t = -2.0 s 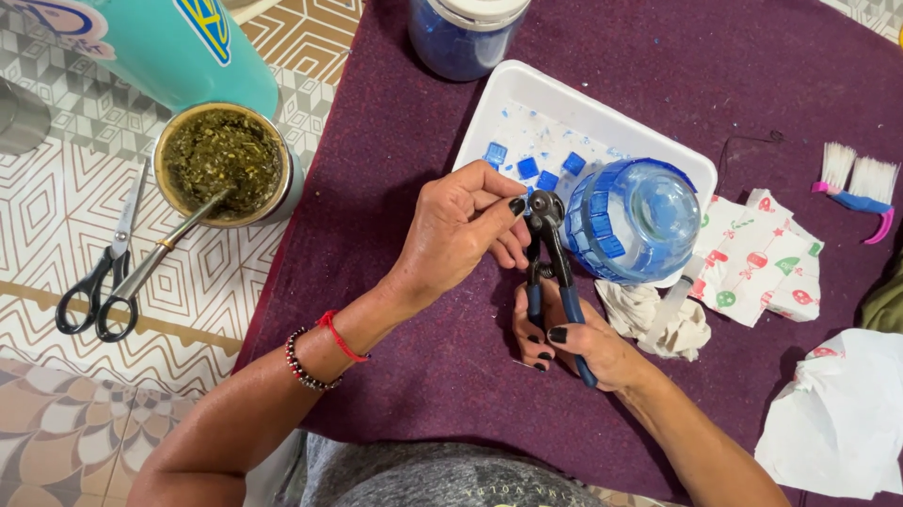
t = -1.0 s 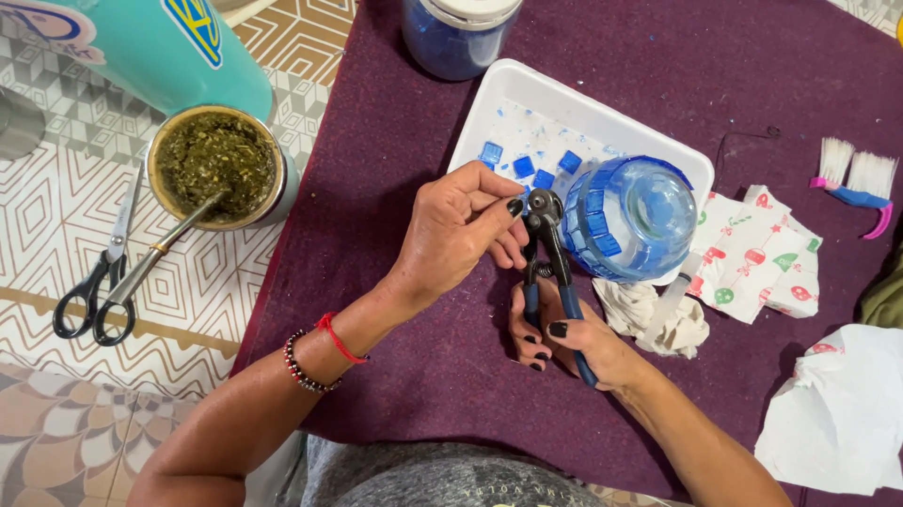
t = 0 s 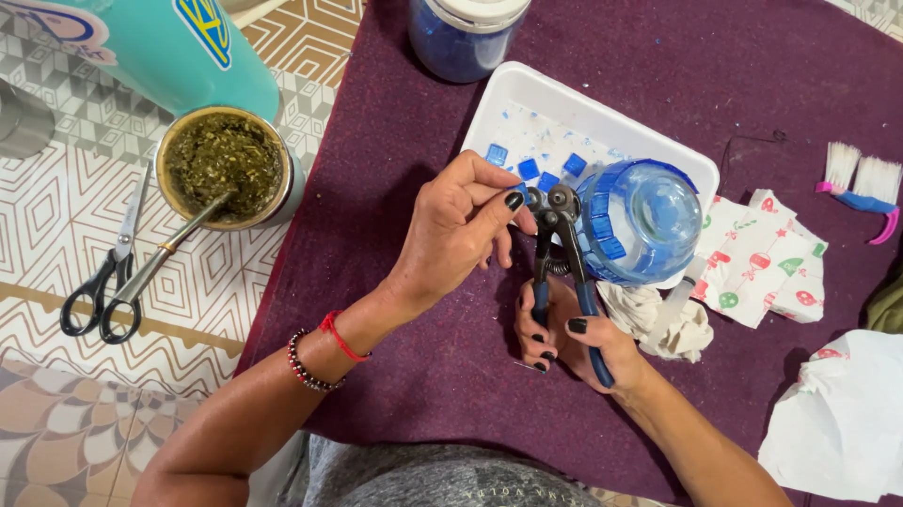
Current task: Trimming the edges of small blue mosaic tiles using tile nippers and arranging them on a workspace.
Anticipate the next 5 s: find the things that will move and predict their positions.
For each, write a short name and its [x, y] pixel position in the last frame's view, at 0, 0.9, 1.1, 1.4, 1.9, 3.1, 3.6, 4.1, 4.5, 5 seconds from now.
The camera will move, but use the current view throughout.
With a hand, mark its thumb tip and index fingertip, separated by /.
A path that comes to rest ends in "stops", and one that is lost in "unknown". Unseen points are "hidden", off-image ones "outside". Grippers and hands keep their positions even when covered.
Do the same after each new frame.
right hand: [574, 322]/[520, 298] [553, 334]/[512, 307] [552, 332]/[512, 309] [555, 339]/[511, 309] [548, 331]/[512, 308] [555, 335]/[512, 307] [549, 327]/[512, 309] [555, 334]/[511, 305] [549, 328]/[513, 307] [556, 334]/[515, 307]

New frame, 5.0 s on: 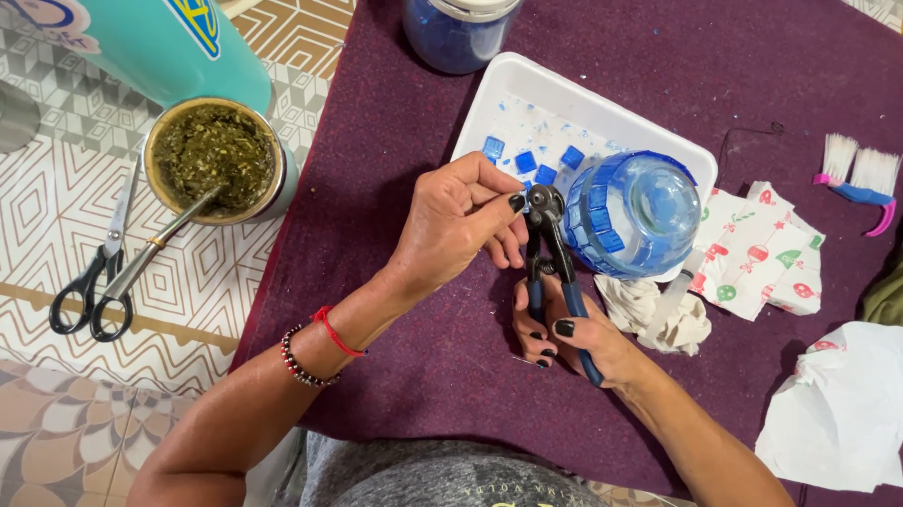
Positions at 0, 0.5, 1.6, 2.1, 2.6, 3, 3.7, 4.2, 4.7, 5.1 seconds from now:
small blue mosaic tile: [523, 200] [524, 194] [522, 198] [518, 197] [512, 201] [511, 200] [509, 200] [509, 200] [510, 198] [506, 177]
left hand: [520, 201]/[525, 187] [518, 199]/[523, 186] [506, 202]/[526, 182] [504, 201]/[524, 181] [495, 205]/[521, 185] [497, 204]/[522, 183] [495, 205]/[521, 185] [498, 203]/[521, 182] [496, 201]/[518, 182] [504, 185]/[511, 164]

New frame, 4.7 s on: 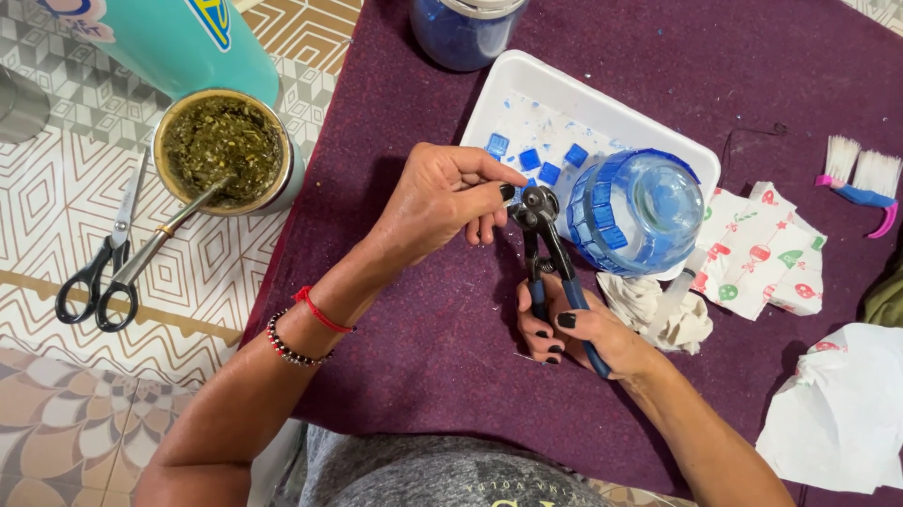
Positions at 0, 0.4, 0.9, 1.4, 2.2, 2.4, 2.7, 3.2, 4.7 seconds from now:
small blue mosaic tile: [515, 194] [512, 173] [511, 169] [515, 181] [512, 176] [513, 180] [511, 182] stops
left hand: [500, 197]/[523, 178] [509, 181]/[516, 161] [506, 174]/[514, 157] [511, 185]/[510, 167] [505, 168]/[510, 162] [512, 168]/[514, 162] [509, 176]/[517, 164] [513, 187]/[526, 173] [512, 194]/[516, 178]
right hand: [560, 324]/[516, 300] [566, 320]/[515, 296] [575, 309]/[519, 290] [578, 310]/[516, 289] [574, 316]/[516, 291] [575, 312]/[517, 292] [566, 319]/[510, 292] [559, 323]/[508, 295] [549, 323]/[513, 303]

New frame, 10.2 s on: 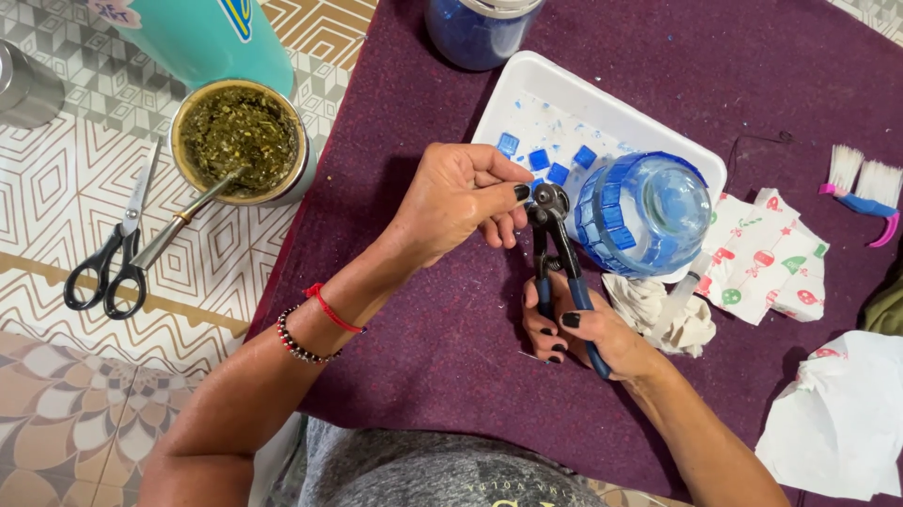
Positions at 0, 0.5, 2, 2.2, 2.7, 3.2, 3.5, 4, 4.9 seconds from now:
tile nippers with blue handles: [556, 261] [559, 261] [497, 282] [487, 292] [496, 339] stops
small blue mosaic tile: [532, 190] [533, 191] [513, 148] [522, 179] [581, 224] [637, 267] [640, 260] stops
left hand: [524, 192]/[532, 180] [525, 192]/[532, 180] [513, 162]/[519, 143] [529, 185]/[544, 184] [580, 267]/[634, 246] [604, 256]/[652, 216] [592, 257]/[639, 236] [599, 254]/[656, 237] [595, 259]/[653, 248]
right hand: [561, 322]/[518, 298] [566, 327]/[517, 297] [513, 329]/[529, 259] [496, 336]/[524, 263] [578, 290]/[574, 284] [652, 267]/[653, 262] [657, 257]/[664, 255] [649, 257]/[657, 249] [661, 265]/[662, 253]

